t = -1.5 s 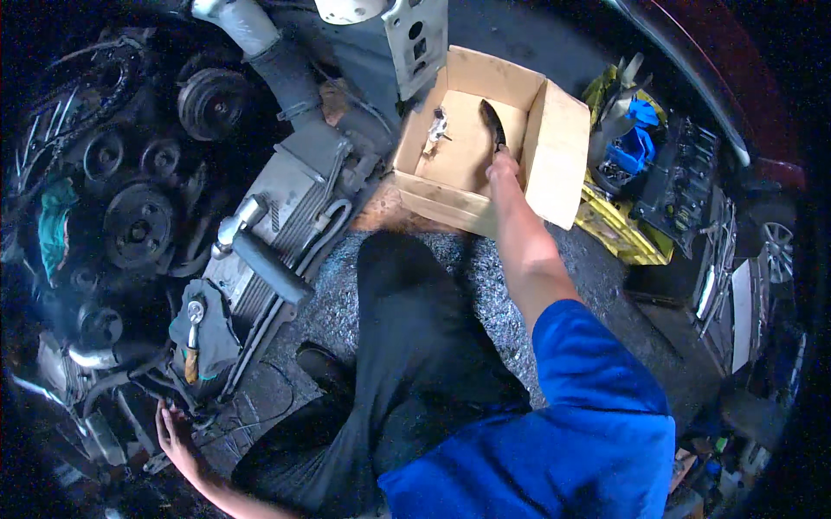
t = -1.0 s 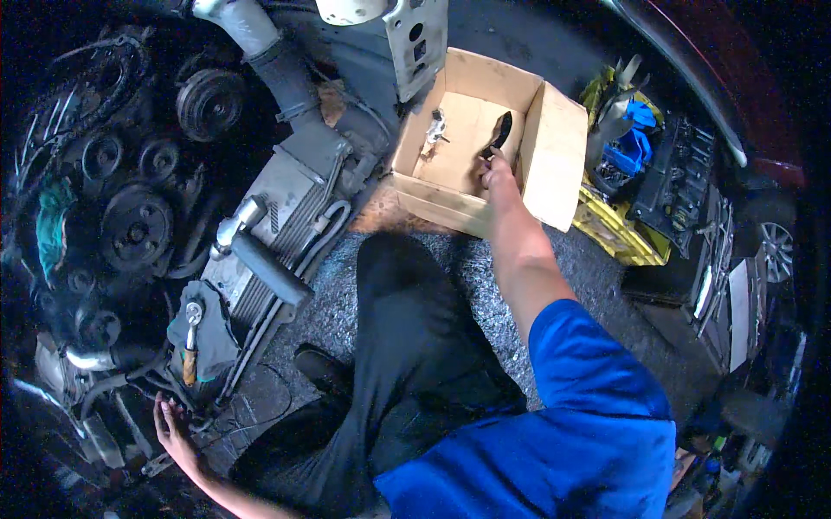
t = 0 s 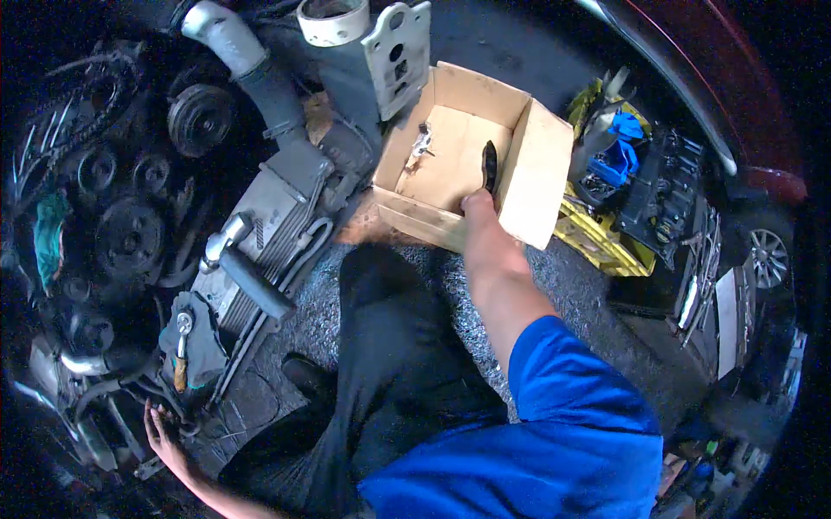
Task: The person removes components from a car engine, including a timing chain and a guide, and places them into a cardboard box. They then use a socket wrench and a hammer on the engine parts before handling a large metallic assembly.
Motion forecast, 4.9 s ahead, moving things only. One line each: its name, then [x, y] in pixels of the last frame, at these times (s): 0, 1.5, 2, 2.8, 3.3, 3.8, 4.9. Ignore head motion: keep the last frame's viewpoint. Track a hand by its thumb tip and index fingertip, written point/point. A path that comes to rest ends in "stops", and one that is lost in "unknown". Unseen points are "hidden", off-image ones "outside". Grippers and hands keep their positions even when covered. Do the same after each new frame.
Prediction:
curved black timing chain guide: [490, 175] [487, 174] [454, 184] [421, 200] [423, 200] hidden hidden
left hand: [151, 413]/[148, 399] [153, 421]/[147, 408] [149, 422]/[143, 410] [154, 428]/[149, 416] [154, 424]/[149, 412] [159, 406]/[152, 396] [226, 371]/[214, 348]
right hand: [469, 206]/[468, 203] [476, 203]/[469, 196] [443, 198]/[437, 191] [416, 197]/[419, 192] [428, 203]/[428, 198] [406, 163]/[412, 164] [229, 365]/[204, 321]

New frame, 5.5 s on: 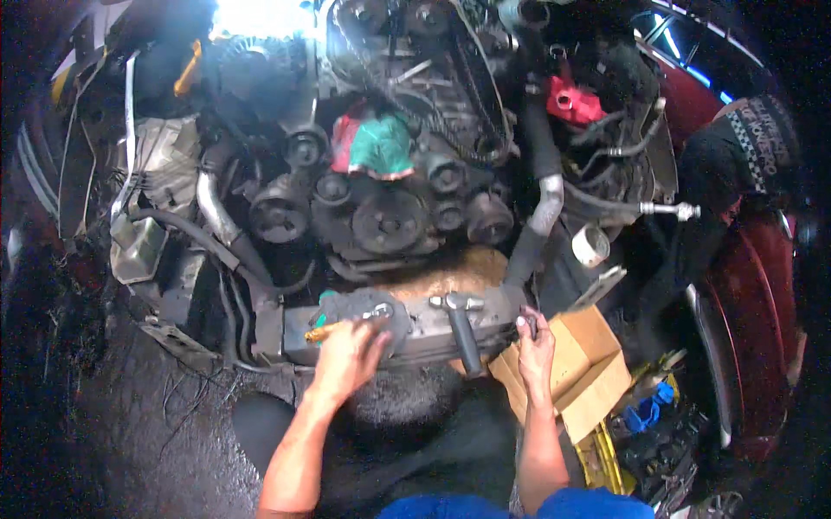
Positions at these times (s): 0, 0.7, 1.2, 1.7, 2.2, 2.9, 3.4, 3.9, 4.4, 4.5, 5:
yellow-handled ratchet wrench: [349, 324] [358, 313] [355, 315] [357, 315] [289, 310] [292, 315] [294, 330] stops
grease-blackened rag with green edges: [362, 318] [362, 318] [362, 318] [362, 318] [403, 298] [392, 312] [375, 315] [360, 295] [362, 316] [364, 312] [368, 312]
long silver socket: [531, 326] [535, 343] [491, 292] stops
left hand: [385, 339]/[380, 324] [360, 321]/[354, 306] [341, 303]/[332, 292] [356, 323]/[349, 309] [289, 314]/[278, 310] [301, 321]/[280, 310] [373, 316]/[375, 306] [370, 307]/[348, 289] [383, 331]/[370, 306] [379, 328]/[371, 304] [385, 331]/[375, 309]
right hand: [522, 319]/[525, 309] [529, 344]/[526, 332] [494, 299]/[500, 296] [407, 330]/[417, 308] [440, 296]/[449, 298] [433, 323]/[434, 328] [375, 361]/[378, 317] [391, 351]/[390, 326] [472, 328]/[467, 318] [489, 319]/[484, 313] [499, 303]/[508, 298]

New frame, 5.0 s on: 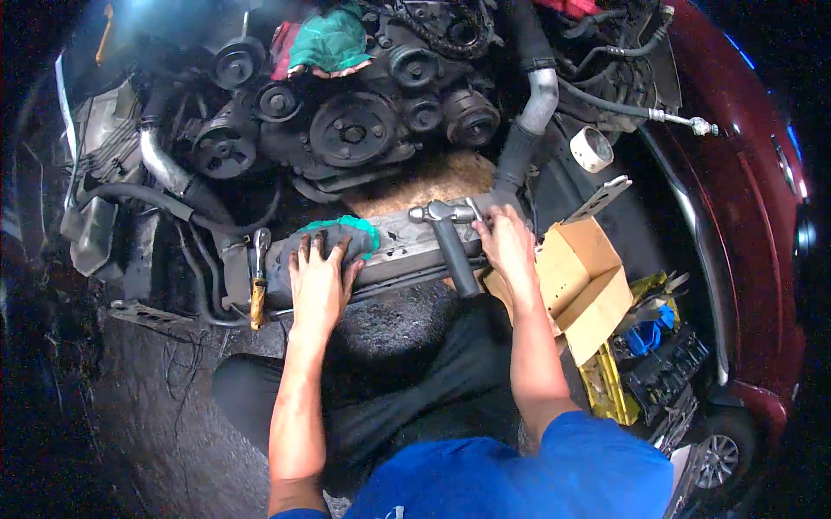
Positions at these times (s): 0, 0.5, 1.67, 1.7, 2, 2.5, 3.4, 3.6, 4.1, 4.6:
yellow-handled ratchet wrench: [260, 278] [251, 264] hidden hidden outside [315, 469] outside outside outside outside
long silver socket: [475, 210] [444, 183] hidden hidden [665, 440] [444, 296] outside outside outside outside
left hand: [357, 263]/[343, 238] [259, 242]/[241, 235] unknown
right hand: [486, 219]/[495, 212] [453, 204]/[439, 198] unknown

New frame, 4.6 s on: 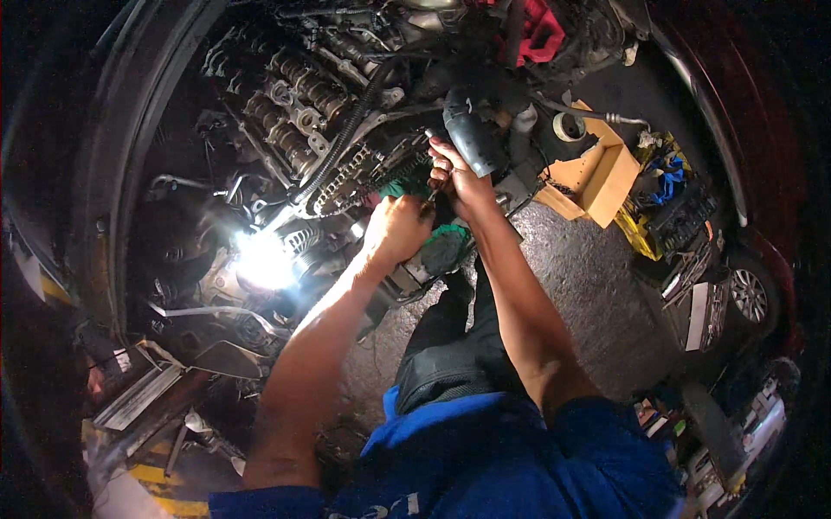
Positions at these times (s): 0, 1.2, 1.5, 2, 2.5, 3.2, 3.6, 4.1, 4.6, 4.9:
yellow-handled ratchet wrench: [428, 201] [442, 196] [445, 195] [458, 189] [427, 201] [434, 273] [434, 270] [423, 273] [413, 276] [427, 269]
long silver socket: [432, 138] [425, 146] [442, 142] [444, 140] [431, 141] [444, 134] [454, 134] [437, 133] [417, 133] [437, 137]
left hand: [431, 210]/[418, 211] [470, 174]/[445, 149] [446, 218]/[428, 201] [478, 175]/[463, 163] [461, 178]/[439, 167] [442, 263]/[437, 260] [441, 270]/[436, 256] [431, 271]/[418, 260] [423, 276]/[416, 268] [426, 276]/[422, 268]
right hand: [434, 143]/[429, 142] [430, 156]/[440, 136] [443, 139]/[434, 150] [454, 126]/[440, 139] [436, 134]/[421, 146] [442, 142]/[442, 141] [468, 129]/[454, 136] [414, 150]/[421, 135] [415, 142]/[416, 133] [432, 127]/[420, 141]

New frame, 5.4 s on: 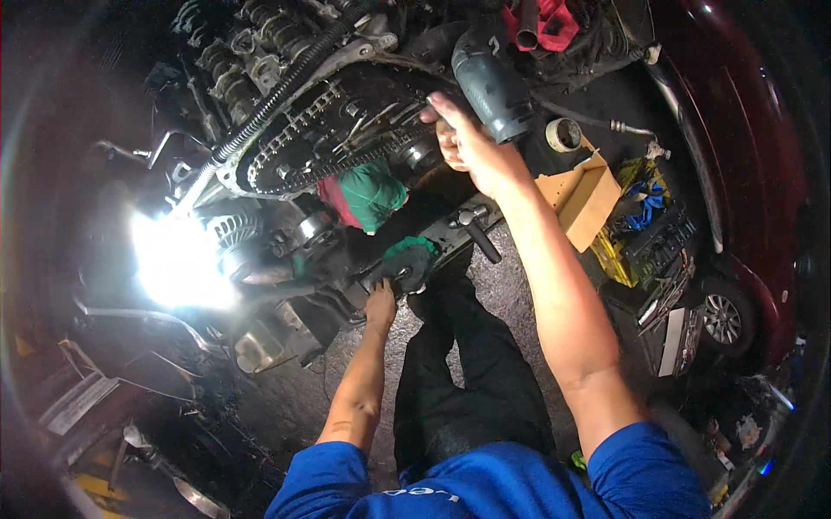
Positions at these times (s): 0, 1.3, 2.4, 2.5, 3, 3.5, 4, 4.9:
yellow-handled ratchet wrench: [387, 285] [463, 310] [452, 315] [447, 320] [435, 327] [422, 307] [474, 329] [479, 359]
long silver socket: hidden [481, 301] [467, 292] [461, 295] [446, 307] [427, 285] [463, 282] [470, 320]
metal work lamp with orange handle: [178, 262] [178, 262] [178, 262] [178, 262] [178, 262] [178, 262] [178, 262] [94, 280]
left hand: [388, 294]/[385, 280] [474, 304]/[470, 308] [460, 298]/[463, 306] [453, 303]/[458, 310] [437, 316]/[441, 323] [420, 298]/[433, 303] [389, 326]/[387, 315] [143, 335]/[118, 329]
right hand: [428, 99]/[418, 122] [506, 278]/[491, 279] [464, 143]/[472, 109] [448, 135]/[457, 100] [443, 136]/[456, 100] [446, 246]/[437, 230] [483, 279]/[463, 290] [486, 322]/[475, 326]

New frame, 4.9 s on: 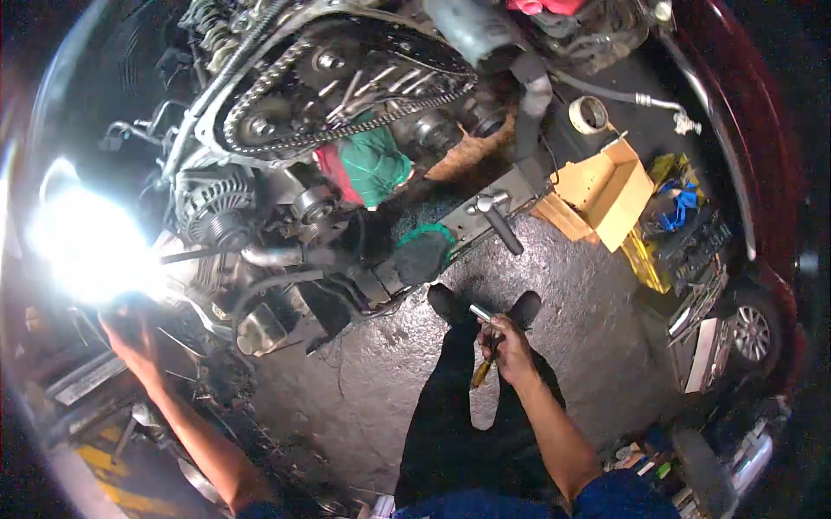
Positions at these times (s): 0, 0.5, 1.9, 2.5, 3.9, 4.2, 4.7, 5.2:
yellow-handled ratchet wrench: [490, 358] [519, 361] [512, 354] [490, 353] [437, 145] [406, 152] [457, 123] [430, 140]
long silver socket: [482, 314] [518, 319] [504, 313] [482, 311] [416, 70] [414, 65] [424, 79] [415, 70]
metal work lamp with orange handle: [93, 249] [458, 229] [167, 218] [207, 239] [216, 253] [219, 252] stops
left hand: [135, 306]/[113, 298] [363, 307]/[358, 261] [148, 273]/[125, 247] [176, 267]/[159, 231] [175, 273]/[158, 232] [177, 271]/[144, 234] [190, 317]/[159, 319] [348, 317]/[324, 292]
right hand: [499, 317]/[486, 322] [531, 325]/[520, 326] [517, 315]/[507, 318] [495, 314]/[484, 317] [418, 81]/[416, 87] [443, 70]/[408, 76] [417, 90]/[404, 102] [413, 76]/[422, 87]

